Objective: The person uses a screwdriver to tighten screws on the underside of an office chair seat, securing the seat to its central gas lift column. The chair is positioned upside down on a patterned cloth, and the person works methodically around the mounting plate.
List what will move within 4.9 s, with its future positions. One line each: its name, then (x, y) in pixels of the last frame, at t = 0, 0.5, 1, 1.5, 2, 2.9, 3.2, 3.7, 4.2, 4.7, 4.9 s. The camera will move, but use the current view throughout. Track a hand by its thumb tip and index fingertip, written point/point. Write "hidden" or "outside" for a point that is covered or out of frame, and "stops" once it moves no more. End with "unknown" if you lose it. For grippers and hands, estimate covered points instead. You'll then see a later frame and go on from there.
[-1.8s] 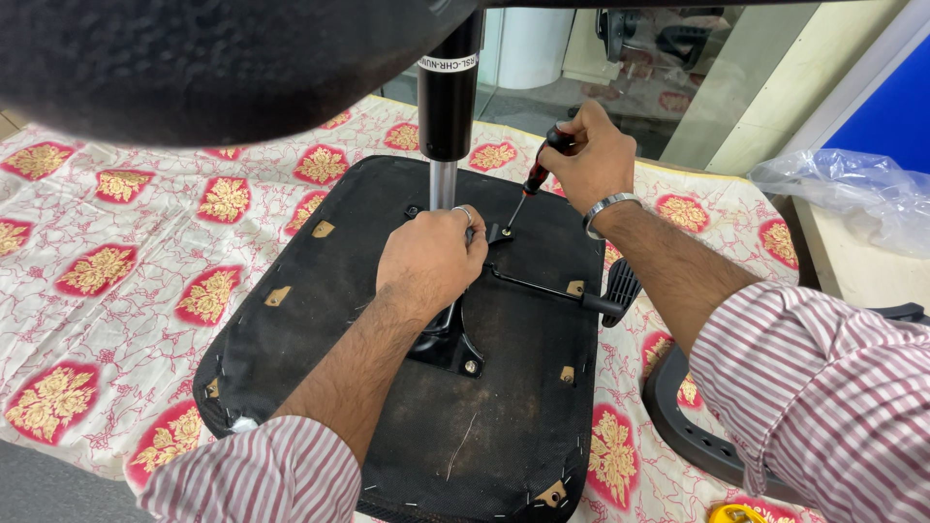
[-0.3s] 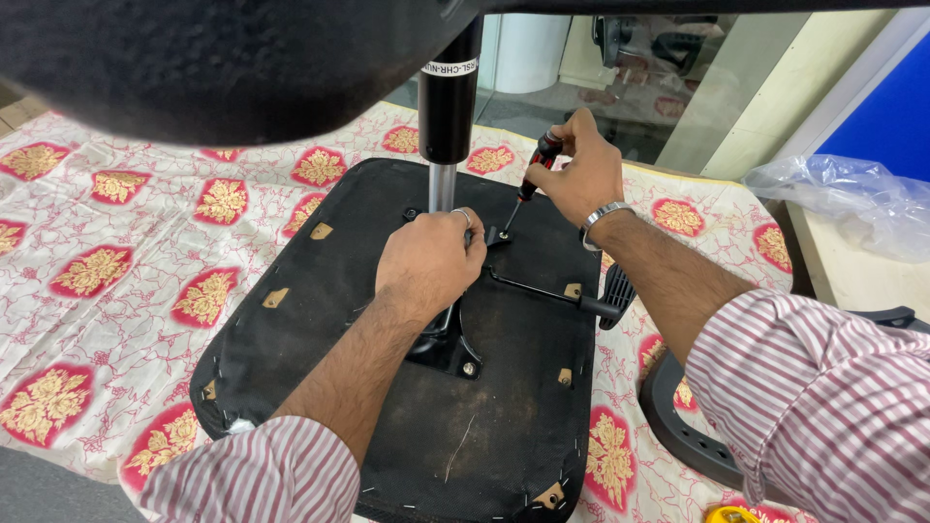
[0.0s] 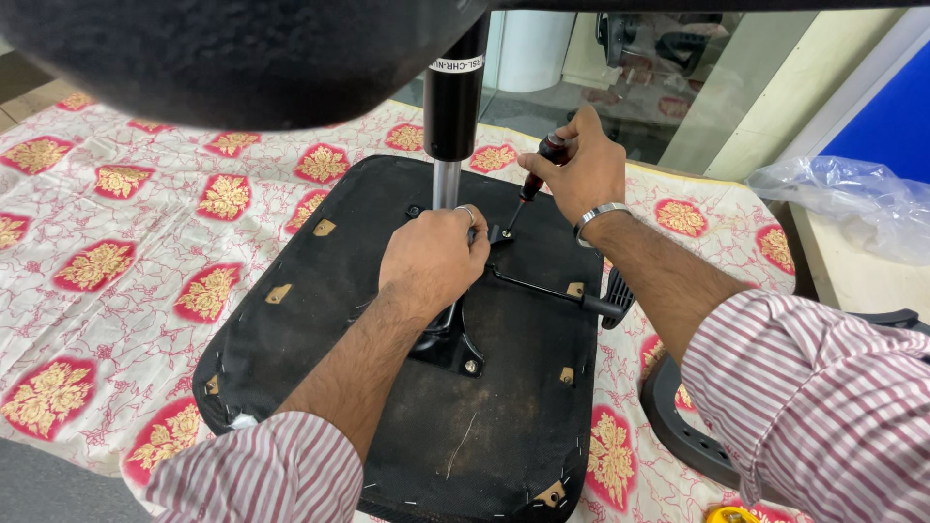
red and black screwdriver: (535, 180) (556, 169) (649, 330) (648, 380) (821, 466) (753, 516) (745, 506) (757, 497) (668, 415) (577, 462) (623, 468)
silver screw: hidden hidden hidden hidden hidden hidden hidden hidden hidden (511, 440) (535, 427)
left hand: (479, 237)/(476, 237) (478, 238)/(474, 238) (510, 273)/(502, 273) (523, 433)/(525, 419) (514, 447)/(515, 436) (513, 448)/(512, 437) (512, 452)/(513, 441) (506, 456)/(506, 447) (509, 457)/(509, 428) (523, 449)/(522, 415) (543, 439)/(543, 416)
right hand: (526, 161)/(567, 144) (563, 138)/(620, 126) (669, 305)/(730, 299) (648, 371)/(688, 344) (825, 412)/(841, 404) outside/(758, 512) (719, 522)/(752, 513) (723, 511)/(760, 493) (619, 426)/(643, 424) (527, 424)/(554, 427) (588, 424)/(608, 428)

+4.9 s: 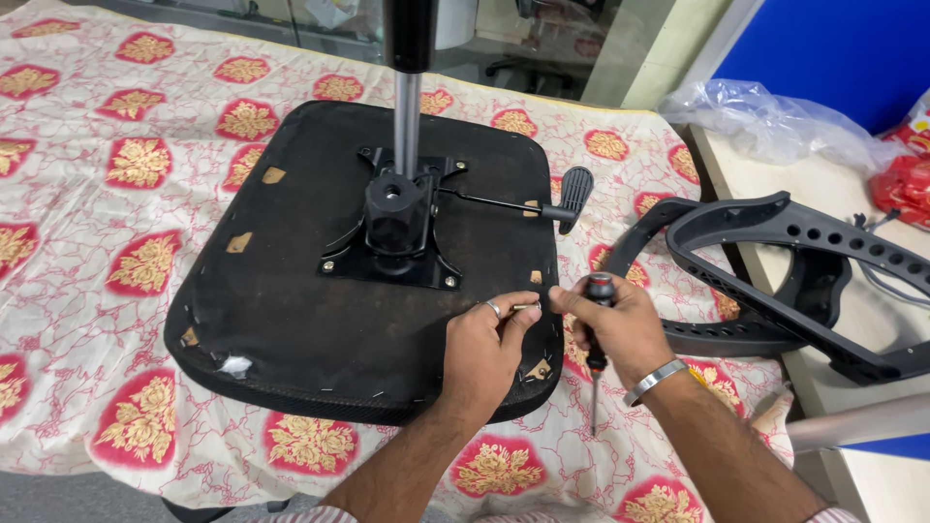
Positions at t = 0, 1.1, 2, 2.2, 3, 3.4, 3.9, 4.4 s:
red and black screwdriver: (597, 331) (686, 364) (456, 277) (381, 271) (345, 188) (360, 166) stops
silver screw: (523, 307) (459, 312) (353, 310) stops
silver screw: hidden hidden (404, 276) (331, 292) (290, 213) (324, 169) (351, 137) (370, 142)
left hand: (532, 313)/(529, 297) (469, 319)/(462, 298) (362, 310)/(354, 275) (347, 303)/(343, 274) (296, 219)/(296, 207) (325, 174)/(329, 161) (350, 142)/(353, 131) (367, 140)/(376, 133)
right hand: (565, 302)/(581, 304) (672, 375)/(685, 365) (404, 283)/(426, 277) (335, 294)/(355, 291) (334, 134)/(342, 123) (360, 114)/(375, 130) (360, 116)/(387, 145) (356, 122)/(393, 135)

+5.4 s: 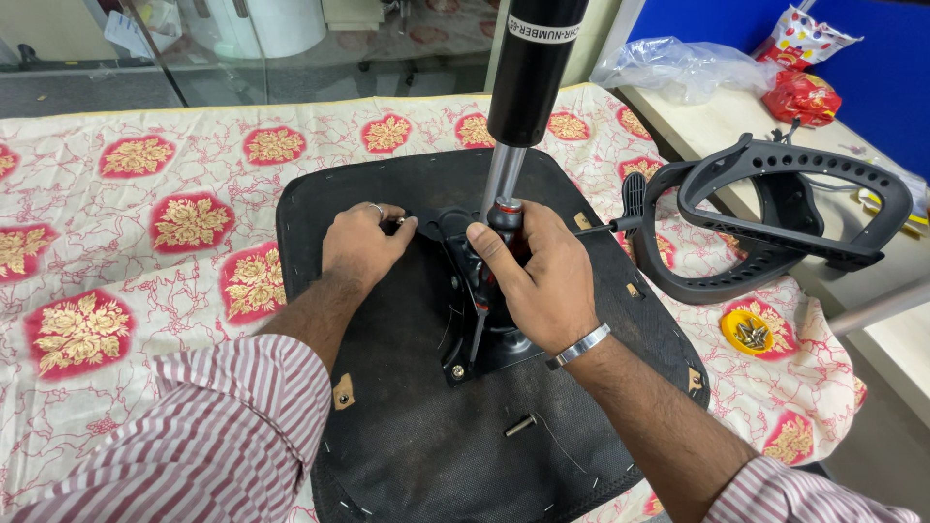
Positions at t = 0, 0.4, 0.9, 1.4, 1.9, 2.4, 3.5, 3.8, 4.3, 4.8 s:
red and black screwdriver: (491, 272) (492, 277) (494, 274) (431, 158) (411, 164) (412, 166) (404, 150) stops
left hand: (402, 223)/(398, 216) (391, 213)/(376, 191) (399, 216)/(383, 194) (395, 241)/(376, 205) (401, 242)/(386, 213) (403, 243)/(390, 214) (409, 291)/(391, 265) (416, 316)/(394, 278) (417, 327)/(393, 295) (414, 330)/(392, 300)
right hand: (472, 229)/(498, 225) (480, 230)/(513, 243) (480, 224)/(515, 224) (422, 127)/(459, 98) (402, 149)/(424, 124) (403, 163)/(429, 115) (386, 134)/(409, 105) (390, 130)/(411, 103) (387, 130)/(400, 100) (395, 127)/(414, 98)

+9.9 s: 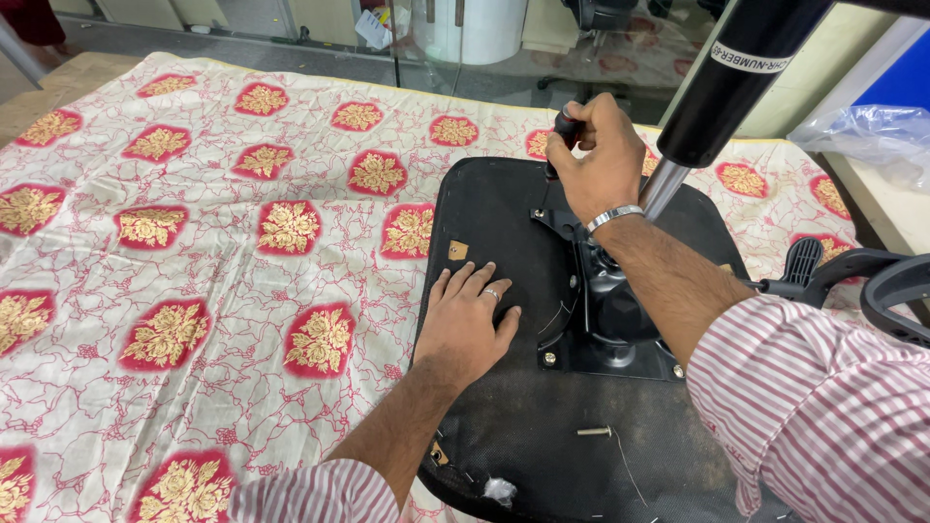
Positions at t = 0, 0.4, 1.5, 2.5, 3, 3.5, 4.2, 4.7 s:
red and black screwdriver: (557, 157) (558, 158) (770, 343) (847, 418) outside outside outside outside
silver screw: (593, 431) (593, 431) (593, 431) (655, 417) (827, 477) (823, 485) (811, 482) (811, 483)
left hand: (514, 311)/(502, 281) (513, 310)/(503, 281) (508, 311)/(500, 282) (655, 431)/(650, 420) (833, 486)/(824, 465) (823, 495)/(821, 475) (818, 496)/(813, 475) (817, 496)/(810, 475)
right hand: (551, 139)/(576, 120) (547, 135)/(581, 117) (791, 311)/(886, 295) (810, 433)/outside outside outside outside outside

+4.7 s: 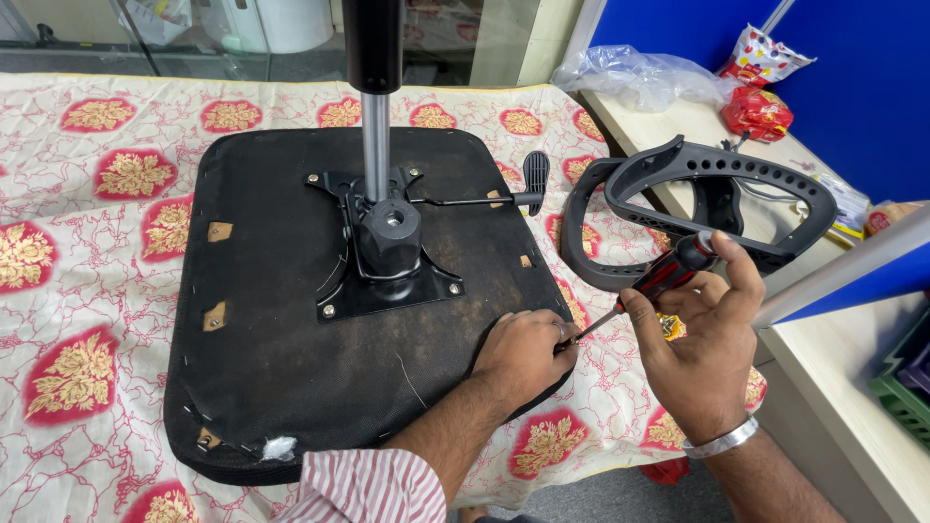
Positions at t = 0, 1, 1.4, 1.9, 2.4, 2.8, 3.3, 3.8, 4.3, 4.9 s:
red and black screwdriver: (648, 285) (661, 262) (660, 266) (645, 267) (643, 277) (650, 275) (656, 279) (646, 287) (656, 280) (653, 273)
right hand: (632, 296)/(721, 237) (645, 282)/(716, 204) (643, 288)/(710, 212) (625, 289)/(688, 218) (634, 289)/(685, 241) (647, 284)/(679, 238) (640, 274)/(688, 242) (649, 298)/(677, 260) (634, 272)/(689, 249) (653, 268)/(684, 237)

